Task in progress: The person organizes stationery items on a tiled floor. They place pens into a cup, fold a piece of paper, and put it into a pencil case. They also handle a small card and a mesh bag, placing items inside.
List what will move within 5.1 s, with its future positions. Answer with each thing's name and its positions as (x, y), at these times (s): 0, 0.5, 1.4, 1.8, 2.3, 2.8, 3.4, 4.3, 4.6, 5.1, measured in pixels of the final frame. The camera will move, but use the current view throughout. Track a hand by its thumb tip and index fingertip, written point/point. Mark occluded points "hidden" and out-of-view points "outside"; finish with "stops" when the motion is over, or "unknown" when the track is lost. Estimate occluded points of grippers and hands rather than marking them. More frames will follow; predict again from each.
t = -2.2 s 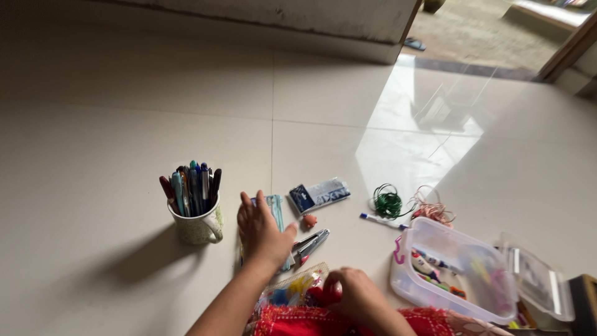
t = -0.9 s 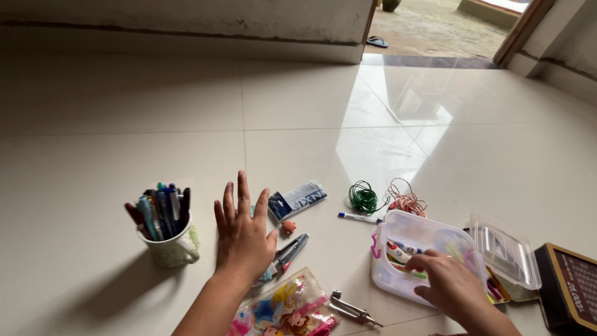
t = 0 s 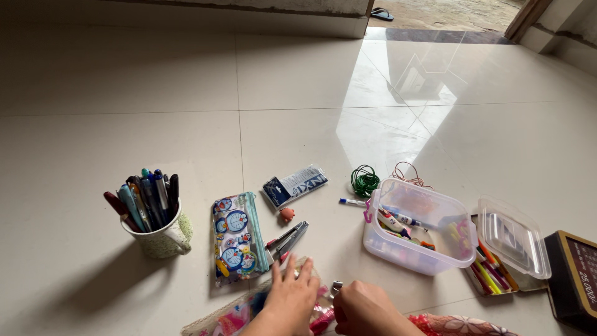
clear pink princess zip pouch: (261, 313) (264, 305) (264, 325) (270, 308) (279, 282) stops
folded yellowish paper: hidden hidden (295, 281) (306, 265) outside hidden outside (310, 191) (306, 190) (304, 181)
left hand: (310, 329)/(307, 279) (290, 301)/(286, 269) (294, 305)/(279, 266) (286, 291)/(278, 250) (411, 10)/outside unknown
right hand: (344, 324)/(345, 319) (309, 321)/(314, 285) (314, 277)/(318, 272) (328, 269)/(323, 267) (499, 29)/(468, 20) unknown

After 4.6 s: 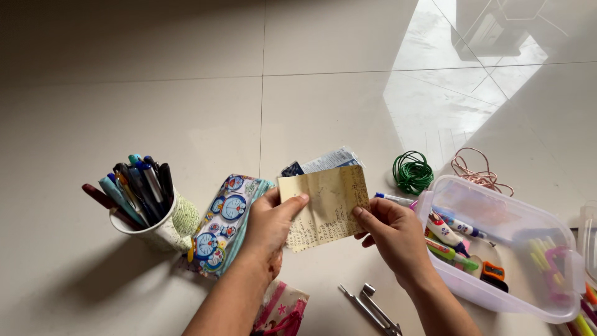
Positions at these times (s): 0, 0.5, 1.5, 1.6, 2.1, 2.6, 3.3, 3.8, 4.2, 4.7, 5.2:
blue Doraemon pencil case: (226, 227) (226, 227) (226, 227) (226, 227) (226, 227) (226, 227) (226, 227) (226, 227) (226, 227) (234, 216) (234, 217)
folded yellowish paper: (324, 207) (318, 201) (325, 212) (328, 212) (339, 194) (319, 207) (348, 197) (331, 210) (331, 215) (334, 226) (336, 228)
left hand: (304, 196)/(304, 193) (290, 193)/(281, 186) (322, 202)/(321, 191) (326, 202)/(322, 194) (340, 198)/(314, 182) (318, 200)/(311, 188) (333, 203)/(317, 192) (316, 202)/(317, 190) (322, 211)/(330, 206) (253, 235)/(219, 197) (230, 223)/(222, 222)
right hand: (358, 208)/(353, 216) (367, 203)/(365, 199) (350, 220)/(340, 198) (342, 226)/(337, 204) (362, 208)/(355, 198) (345, 216)/(348, 192) (362, 210)/(369, 194) (336, 230)/(337, 211) (356, 208)/(335, 213) (342, 228)/(341, 216) (344, 221)/(338, 207)

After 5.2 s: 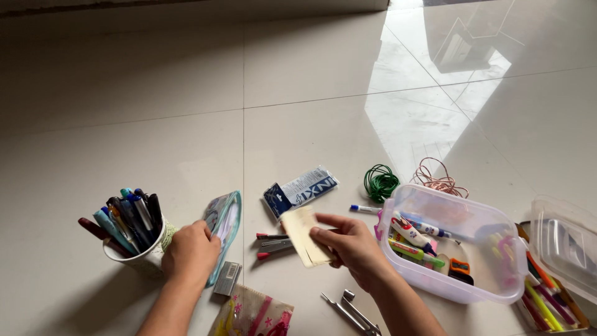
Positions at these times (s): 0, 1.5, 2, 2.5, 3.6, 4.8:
blue Doraemon pencil case: (220, 235) (310, 236) (326, 235) (313, 252) (309, 235) (284, 206)
folded yellowish paper: (308, 236) (307, 220) hidden hidden hidden hidden
left hand: (216, 239)/(209, 239) (301, 225)/(293, 233) (323, 232)/(314, 237) (299, 213)/(291, 195) (302, 203)/(310, 196) (238, 165)/(245, 164)
right hand: (313, 229)/(309, 218) (316, 230)/(328, 210) (325, 215)/(347, 188) (306, 236)/(299, 217) (318, 206)/(321, 199) (345, 207)/(346, 189)

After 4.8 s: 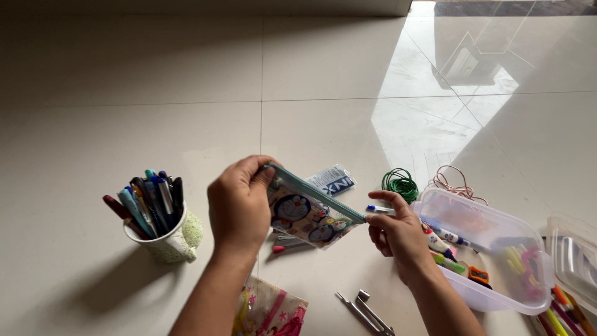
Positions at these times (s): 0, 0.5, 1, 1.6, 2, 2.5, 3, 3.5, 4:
blue Doraemon pencil case: (310, 210) (227, 174) (216, 180) stops
clear pink princess zip pouch: (269, 311) (269, 311) (269, 311) (269, 311) (269, 311) (269, 311) (269, 311) outside hidden
left hand: (269, 165)/(275, 164) (202, 157)/(218, 145) (274, 191)/(250, 150) (277, 158)/(226, 130) (258, 149)/(201, 134) (263, 152)/(202, 135) (284, 184)/(247, 162) (274, 302)/(268, 265) (236, 244)/(227, 240)
right hand: (369, 215)/(370, 196) (363, 211)/(369, 195) (377, 203)/(379, 191) (455, 184)/(399, 169) (448, 185)/(380, 178) unknown

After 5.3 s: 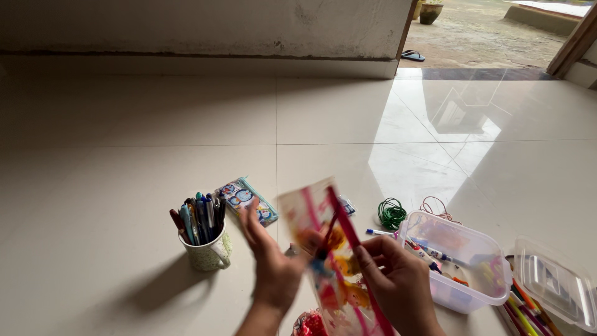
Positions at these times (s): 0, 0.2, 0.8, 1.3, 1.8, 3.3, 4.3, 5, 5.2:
clear pink princess zip pouch: (334, 261) (326, 262) (325, 276) (324, 269) (281, 269) outside (344, 267) (345, 282) (340, 280)
red floral cloth: (310, 325) (310, 325) (310, 325) (310, 325) (326, 329) outside (435, 305) (359, 320) (362, 314)
left hand: (317, 234)/(260, 203) (349, 263)/(296, 227) (279, 249)/(265, 204) (311, 243)/(295, 227) (262, 234)/(263, 242) (300, 307)/(301, 290) (297, 239)/(295, 238) (312, 332)/(307, 304) outside/(310, 303)
right hand: (359, 255)/(356, 252) (346, 267)/(336, 267) (369, 252)/(371, 246) (347, 261)/(343, 254) (308, 332)/(302, 333) outside/(320, 330) (434, 244)/(432, 222) (355, 303)/(325, 274) (336, 315)/(321, 298)

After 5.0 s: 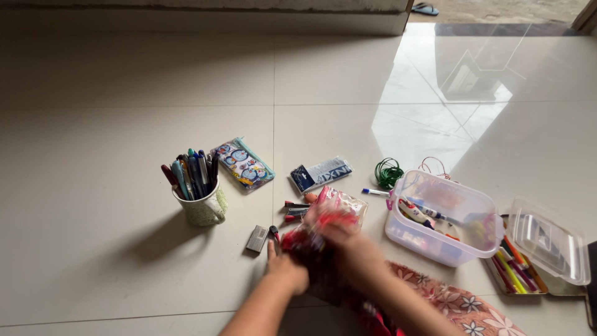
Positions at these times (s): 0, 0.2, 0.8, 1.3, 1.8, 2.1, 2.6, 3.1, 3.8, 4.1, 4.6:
clear pink princess zip pouch: (334, 233) (329, 234) (329, 242) (326, 238) (330, 147) (302, 151) (414, 168) (348, 203) (347, 204) (342, 206) (340, 213)
red floral cloth: (345, 266) (351, 264) (388, 237) (386, 248) (370, 297) stops
left hand: (303, 279)/(300, 255) (303, 287)/(302, 255) (324, 280)/(299, 230) (302, 252)/(300, 247) (280, 161)/(277, 154) (270, 129)/(268, 91) (393, 146)/(389, 122) (316, 197)/(323, 194) (309, 198)/(319, 197) (315, 211)/(319, 205) (313, 213)/(313, 212)
right hand: (343, 252)/(315, 226) (326, 265)/(313, 250) (368, 213)/(360, 194) (379, 214)/(371, 191) (372, 251)/(361, 235) (416, 227)/(418, 193) (425, 202)/(450, 147) (358, 230)/(366, 226) (356, 232)/(364, 234) (353, 231)/(360, 234) (353, 234)/(356, 236)

